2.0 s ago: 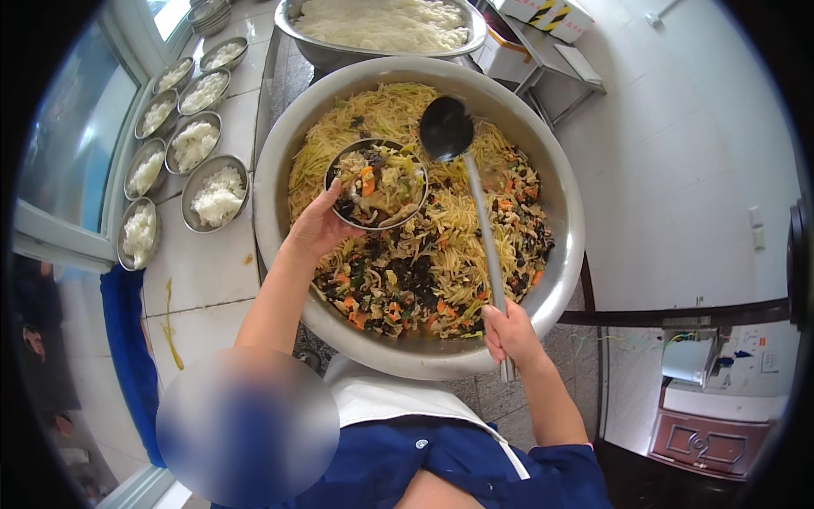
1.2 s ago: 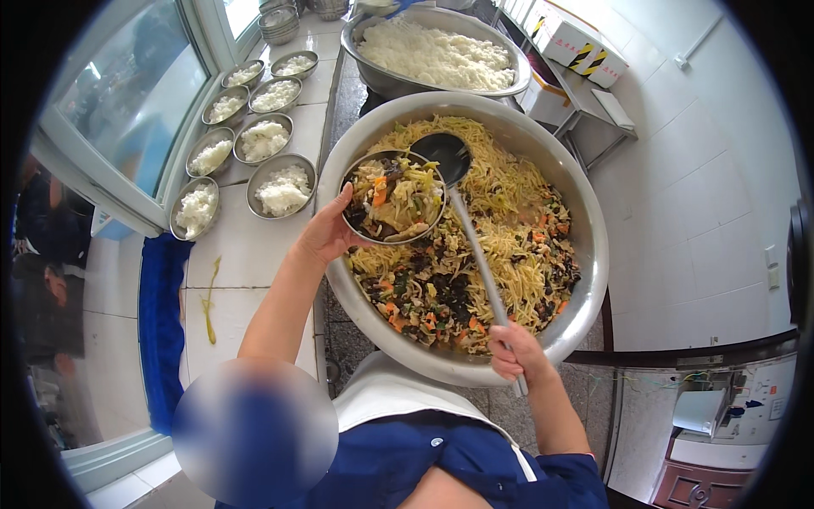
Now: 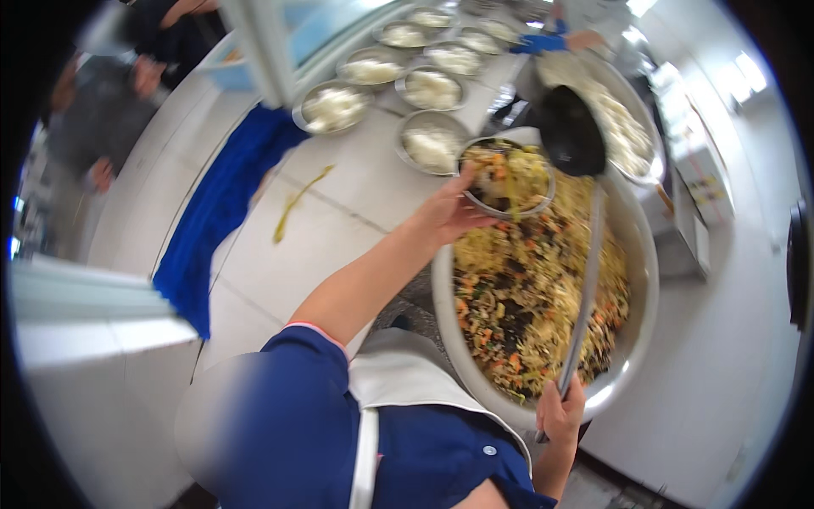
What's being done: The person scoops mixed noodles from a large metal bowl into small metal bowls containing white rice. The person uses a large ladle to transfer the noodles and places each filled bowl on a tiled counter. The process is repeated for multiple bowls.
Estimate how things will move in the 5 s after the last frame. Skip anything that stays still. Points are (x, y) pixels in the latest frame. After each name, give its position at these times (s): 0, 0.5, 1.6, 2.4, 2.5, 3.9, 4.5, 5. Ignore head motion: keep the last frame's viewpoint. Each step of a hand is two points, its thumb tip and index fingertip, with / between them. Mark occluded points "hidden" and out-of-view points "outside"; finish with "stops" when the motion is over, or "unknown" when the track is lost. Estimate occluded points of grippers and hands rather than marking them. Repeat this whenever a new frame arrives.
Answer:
long metal ladle: (595, 242) (587, 300) (600, 308) (604, 337) (613, 337) (633, 279) (612, 279) (628, 290)
small metal rice bowl: (506, 177) (190, 136) (235, 134) hidden hidden hidden hidden hidden
small metal rice bowl: (432, 143) (432, 143) (432, 143) (499, 159) (534, 201) (590, 209) (589, 203) (628, 221)
left hand: (470, 164)/(485, 180) (166, 157)/(195, 147) (387, 151)/(386, 152) (483, 179)/(495, 169) (522, 198)/(525, 198) (565, 203)/(564, 205) (561, 198)/(556, 199) (570, 194)/(573, 204)
right hand: (548, 383)/(554, 388) (564, 352)/(558, 368) (578, 343)/(579, 348) (589, 375)/(594, 389) (594, 380)/(599, 396) (584, 365)/(587, 369) (573, 382)/(573, 386) (581, 375)/(583, 380)

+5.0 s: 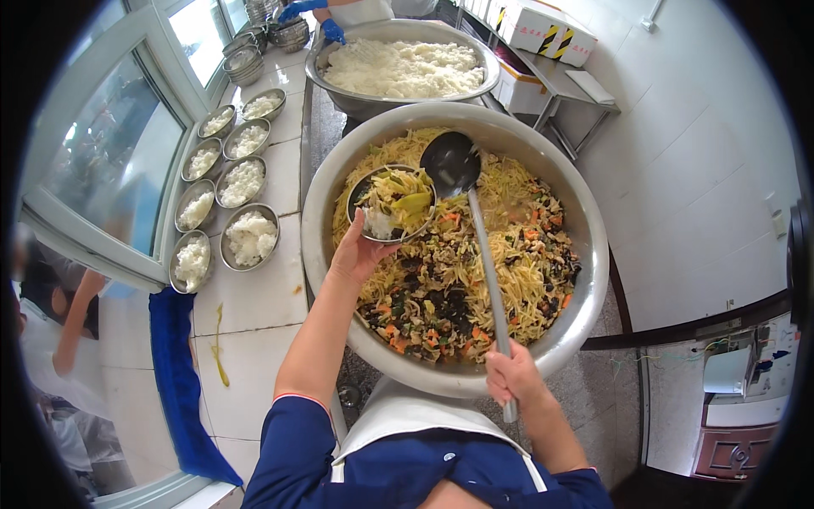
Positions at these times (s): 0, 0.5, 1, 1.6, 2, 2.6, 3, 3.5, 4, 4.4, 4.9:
long metal ladle: (482, 242) (472, 208) (479, 314) (465, 284) (474, 263) (497, 273) (513, 273) (477, 264) (474, 231) (488, 240) (488, 228)
small metal rice bowl: (392, 204) (345, 217) (111, 405) (138, 390) (136, 367) (165, 366) (165, 366) hidden hidden hidden hidden
small metal rice bowl: (249, 237) (249, 237) (249, 237) (249, 237) (249, 237) (259, 234) (349, 226) (414, 206) (380, 204) (255, 260) (134, 367)
left hand: (359, 209)/(381, 207) (327, 220)/(355, 210) (125, 376)/(136, 352) (142, 405)/(148, 399) (149, 363)/(145, 365) (248, 260)/(254, 252) (323, 246)/(334, 234) (401, 208)/(398, 213) (361, 213)/(377, 207) (254, 255)/(282, 234) (124, 378)/(133, 373)
right hand: (488, 359)/(495, 361) (494, 381)/(503, 382) (489, 347)/(496, 361) (478, 320)/(479, 332) (479, 321)/(485, 319) (503, 325)/(510, 326) (523, 332)/(530, 334) (501, 366)/(507, 364) (519, 341)/(526, 334) (501, 333)/(507, 331) (508, 287)/(513, 267)

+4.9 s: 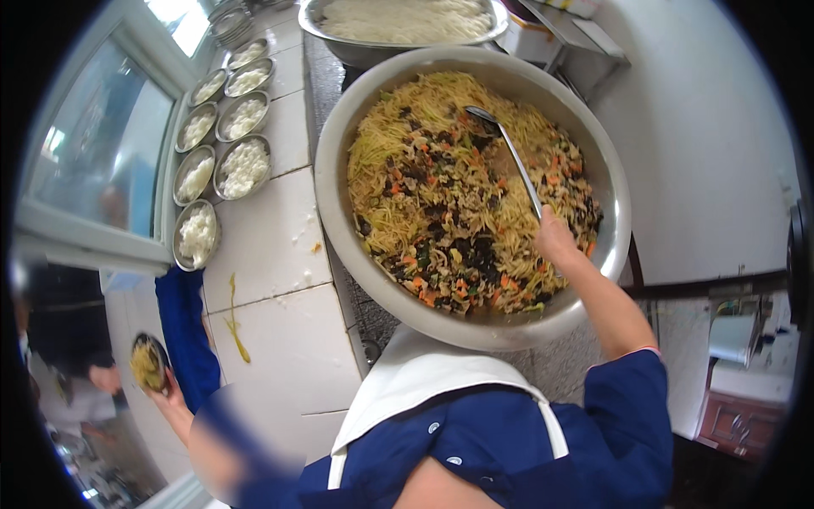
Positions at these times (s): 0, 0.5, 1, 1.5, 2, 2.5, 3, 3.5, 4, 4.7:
long metal ladle: (521, 172) (531, 202) (514, 220) (554, 206) (533, 196) (504, 175) (524, 164) (535, 250) (521, 191) (517, 209)
small metal rice bowl: (242, 168) (242, 168) (242, 168) (278, 157) (446, 145) (425, 144) (421, 161) (146, 354) (165, 398) (166, 382)
left hand: (141, 377)/(150, 369) (133, 360)/(137, 360) (247, 230)/(251, 231) (281, 189)/(280, 169) (427, 147)/(420, 151) (411, 152)/(402, 150) (387, 169)/(404, 165) (144, 367)/(154, 340) (164, 409)/(170, 399) (223, 262)/(231, 262)
right hand: (545, 233)/(548, 212) (534, 251)/(537, 248) (524, 257)/(538, 267) (568, 263)/(574, 266) (564, 302)/(567, 298) (549, 291)/(556, 282) (555, 281)/(558, 273) (541, 286)/(551, 295) (526, 241)/(529, 241) (526, 261)/(534, 260)

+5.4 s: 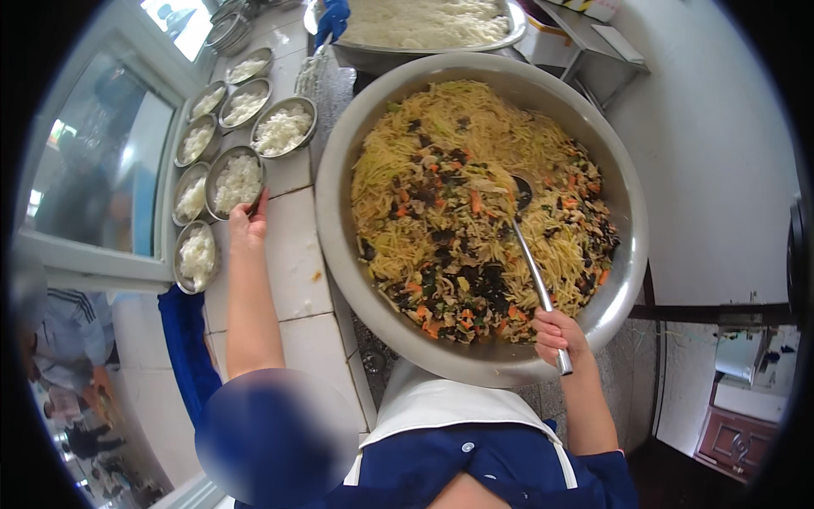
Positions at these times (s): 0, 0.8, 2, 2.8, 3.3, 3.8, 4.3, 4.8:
long metal ladle: (529, 261) (553, 272) (538, 214) (533, 227) (567, 242) (541, 261) (568, 233) (511, 241)
small metal rice bowl: (235, 183) (413, 235) (361, 223) (163, 391) (169, 393) (169, 393) hidden hidden
small metal rice bowl: (284, 127) (284, 127) (284, 127) (284, 127) (284, 127) (240, 200) (334, 184) (418, 170)
left hand: (249, 204)/(248, 193) (380, 260)/(393, 250) (332, 231)/(363, 209) (156, 393)/(161, 389) (182, 328)/(182, 326) (239, 223)/(242, 215) (319, 220)/(327, 192) (399, 189)/(394, 185)
right hand: (542, 311)/(553, 321) (564, 322)/(577, 336) (536, 359)/(544, 354) (531, 287)/(536, 287) (609, 320)/(613, 311) (545, 311)/(558, 317) (585, 314)/(591, 322) (535, 369)/(545, 367)

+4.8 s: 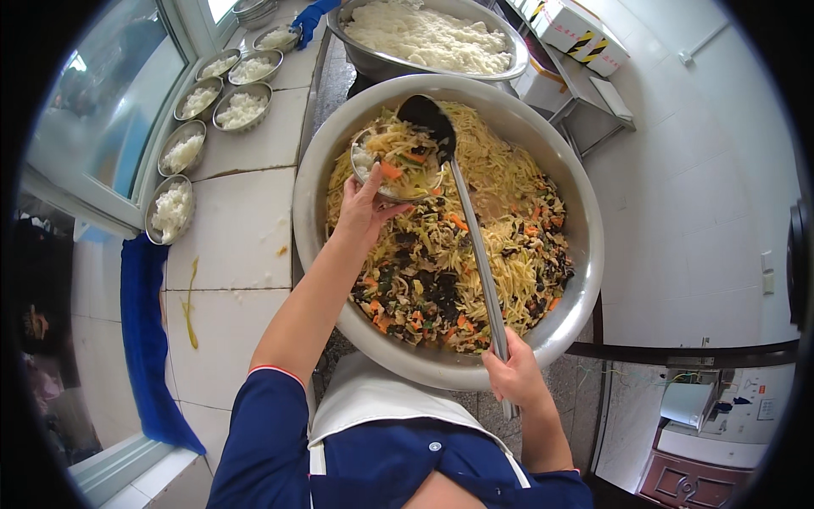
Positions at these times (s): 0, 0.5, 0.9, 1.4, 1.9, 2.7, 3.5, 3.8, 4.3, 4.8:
long metal ladle: (473, 229) (494, 208) (497, 284) (487, 223) (531, 252) (527, 230) (527, 264) (512, 251) (462, 234) (491, 204)
small metal rice bowl: (397, 162) (383, 168) (253, 201) (94, 326) (106, 313) (94, 248) hidden hidden hidden hidden
small metal rice bowl: hidden (229, 173) (229, 173) (229, 173) (229, 173) (229, 173) (315, 173) (407, 194) (390, 176) (308, 175)
left hand: (380, 168)/(374, 168) (353, 175)/(366, 171) (204, 230)/(237, 215) (92, 340)/(97, 334) (109, 323)/(110, 321) (226, 203)/(229, 210) (300, 200)/(318, 179) (399, 187)/(389, 190) (370, 192)/(363, 178) (245, 202)/(275, 186)
right hand: (485, 354)/(494, 353) (499, 331)/(509, 333) (490, 327)/(498, 338) (480, 280)/(483, 274) (555, 332)/(561, 324) (526, 261)/(522, 278) (538, 311)/(530, 323) (532, 329)/(520, 352) (486, 337)/(500, 345) (494, 314)/(496, 324)

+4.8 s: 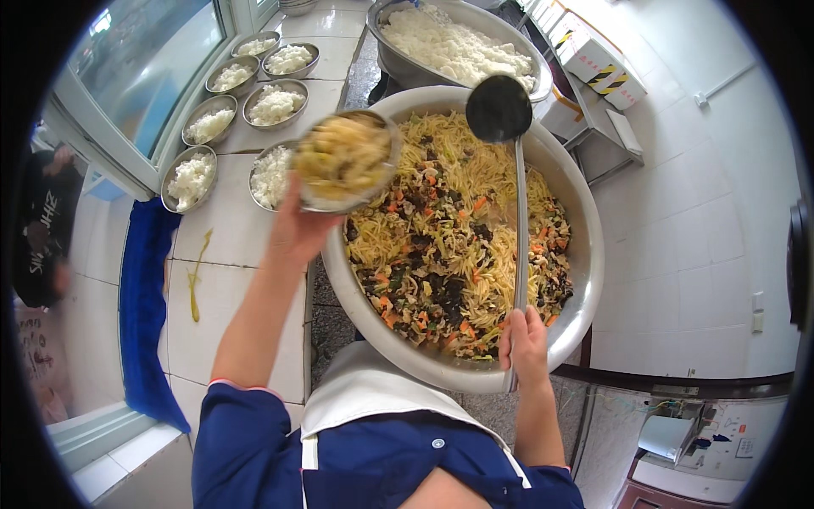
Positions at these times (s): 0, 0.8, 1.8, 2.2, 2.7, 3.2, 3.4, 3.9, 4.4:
long metal ladle: (521, 210) (494, 157) (552, 260) (533, 271) (540, 281) (543, 272) (519, 267) (507, 235) (517, 265)
small metal rice bowl: (345, 160) (96, 277) hidden hidden hidden hidden hidden hidden hidden
small metal rice bowl: (277, 176) (277, 176) (292, 167) (300, 169) (409, 196) (470, 207) (471, 185) (448, 176) (425, 157)
left hand: (293, 170)/(320, 161) (91, 283)/(101, 280) (286, 186)/(292, 189) (305, 199)/(309, 180) (406, 203)/(410, 202) (468, 205)/(454, 208) (466, 186)/(455, 190) (435, 178)/(435, 178) (418, 163)/(409, 159)
right hand: (514, 311)/(513, 321) (511, 205)/(515, 202) (539, 316)/(542, 315) (521, 306)/(527, 313) (533, 312)/(542, 330) (531, 358)/(534, 363) (500, 364)/(505, 366) (511, 345)/(519, 345) (506, 366)/(510, 371)

